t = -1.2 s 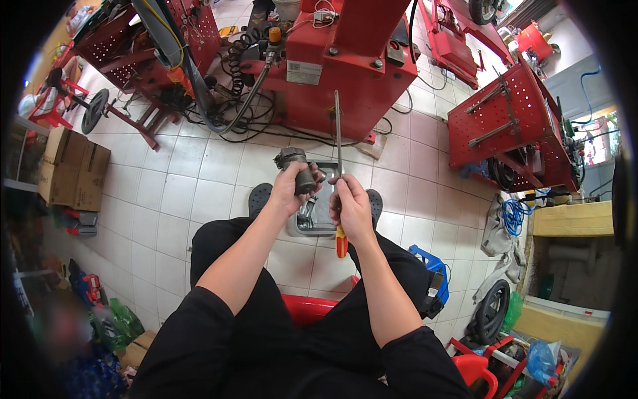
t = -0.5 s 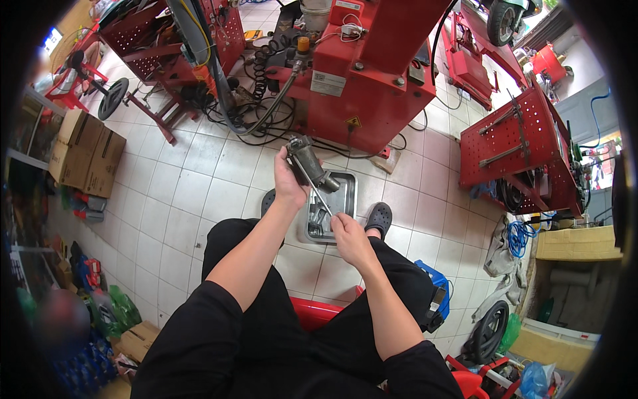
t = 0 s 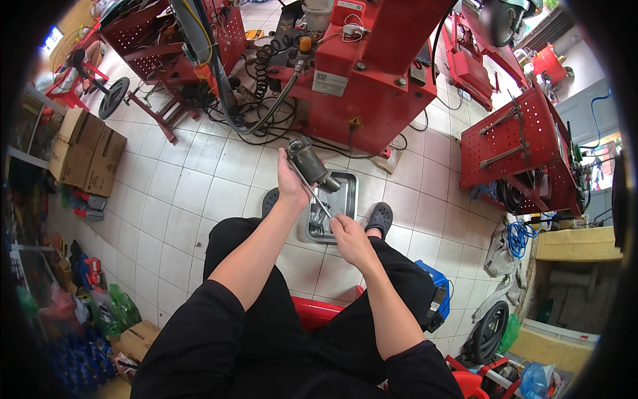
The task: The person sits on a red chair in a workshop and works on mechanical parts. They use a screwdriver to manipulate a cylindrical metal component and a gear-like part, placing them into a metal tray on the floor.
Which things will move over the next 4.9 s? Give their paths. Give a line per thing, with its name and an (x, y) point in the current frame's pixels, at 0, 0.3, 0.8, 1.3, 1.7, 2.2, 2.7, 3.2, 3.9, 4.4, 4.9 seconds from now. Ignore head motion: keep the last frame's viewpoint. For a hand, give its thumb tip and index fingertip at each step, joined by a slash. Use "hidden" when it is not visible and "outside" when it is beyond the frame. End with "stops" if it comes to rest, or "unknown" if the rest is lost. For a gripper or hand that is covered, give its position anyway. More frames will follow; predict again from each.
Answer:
cylindrical metal starter motor: (310, 165) (310, 165) (310, 166) (311, 167) (312, 166) (313, 169) (316, 170) (320, 171) (322, 170) (323, 173) (328, 173)
long screwdriver with yellow-red handle: (329, 214) (330, 216) (331, 216) (331, 217) (334, 215) (338, 217) (332, 220) (332, 220) (325, 233) (327, 234) (333, 233)
left hand: (279, 149)/(306, 148) (280, 151)/(306, 149) (279, 152)/(310, 151) (280, 153)/(312, 152) (283, 147)/(310, 150) (286, 150)/(307, 154) (291, 151)/(313, 158) (301, 153)/(321, 159) (298, 158)/(322, 157) (301, 159)/(326, 160) (326, 170)/(324, 160)
right hand: (334, 219)/(333, 226) (334, 219)/(332, 226) (335, 218)/(334, 226) (335, 219)/(334, 228) (335, 218)/(333, 225) (339, 214)/(340, 218) (328, 216)/(330, 219) (325, 218)/(332, 215) (317, 218)/(317, 222) (322, 211)/(318, 218) (323, 212)/(329, 215)

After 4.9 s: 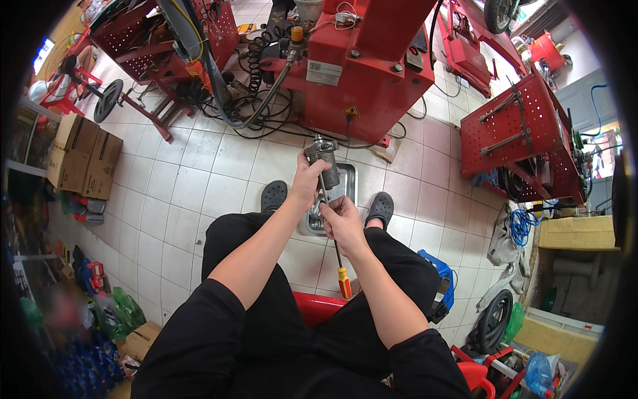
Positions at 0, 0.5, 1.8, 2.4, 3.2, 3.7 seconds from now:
cylindrical metal starter motor: (325, 164) (323, 161) (323, 163) (327, 167) (330, 173) (332, 175)
left hand: (323, 160)/(320, 151) (310, 150)/(321, 149) (306, 146)/(311, 143) (308, 148)/(316, 146) (317, 152)/(321, 149) (319, 154)/(323, 151)

